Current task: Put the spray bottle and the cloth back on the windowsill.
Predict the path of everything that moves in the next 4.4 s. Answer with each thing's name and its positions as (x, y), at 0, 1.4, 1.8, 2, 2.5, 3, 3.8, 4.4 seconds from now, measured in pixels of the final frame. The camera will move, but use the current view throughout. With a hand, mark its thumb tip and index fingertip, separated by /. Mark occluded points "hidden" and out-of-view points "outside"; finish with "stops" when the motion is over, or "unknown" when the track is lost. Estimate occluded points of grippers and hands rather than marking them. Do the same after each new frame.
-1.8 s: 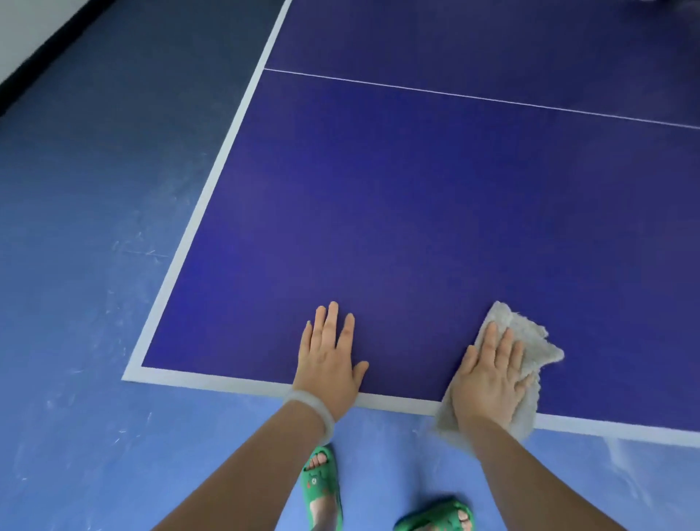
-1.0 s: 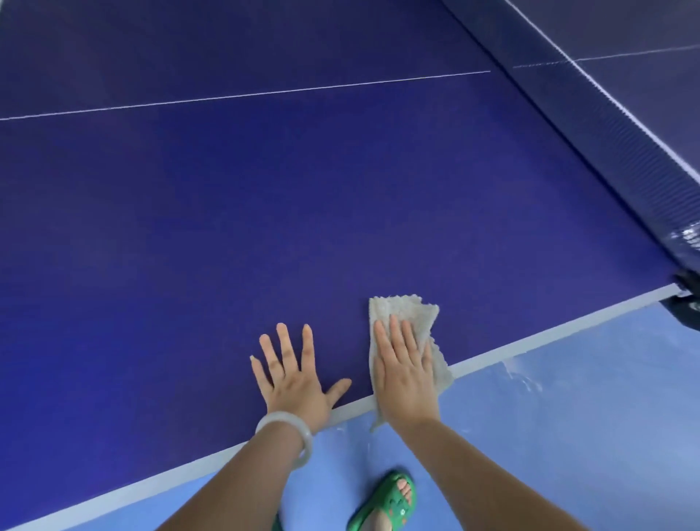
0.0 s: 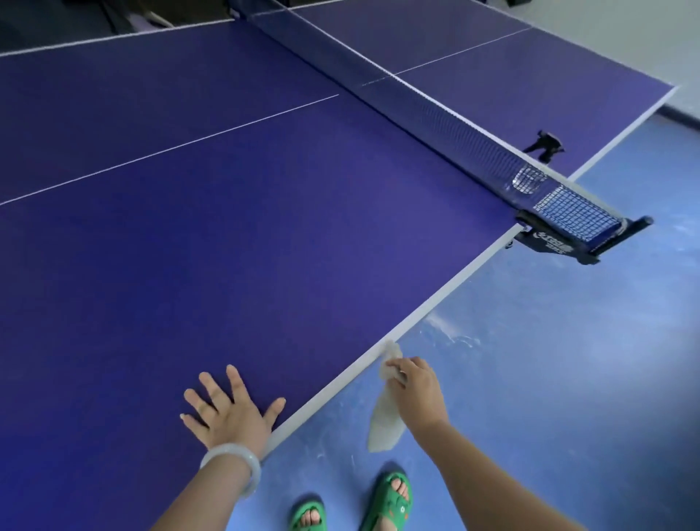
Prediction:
grey cleaning cloth: (386, 403) outside outside outside (688, 200) (645, 192) (608, 165) (590, 172)
left hand: (280, 393)/(227, 366) outside outside outside outside (631, 184)/(638, 176) (605, 165)/(609, 158) (563, 181)/(547, 187)
right hand: (396, 381)/(386, 366) outside outside outside (686, 194)/(694, 207) (645, 186)/(628, 187) (608, 171)/(588, 165) (576, 170)/(586, 160)

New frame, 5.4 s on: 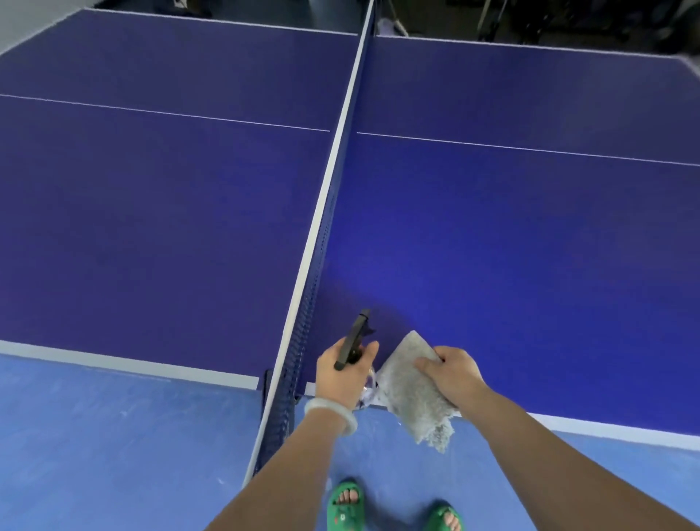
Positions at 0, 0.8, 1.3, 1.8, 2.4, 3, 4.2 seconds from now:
grey cleaning cloth: (415, 391) outside outside hidden hidden hidden hidden
clear spray bottle with black trigger: (355, 363) (521, 481) outside outside hidden hidden hidden
left hand: (373, 344)/(366, 362) (557, 486)/(547, 502) outside unknown
right hand: (418, 361)/(429, 373) outside outside unknown

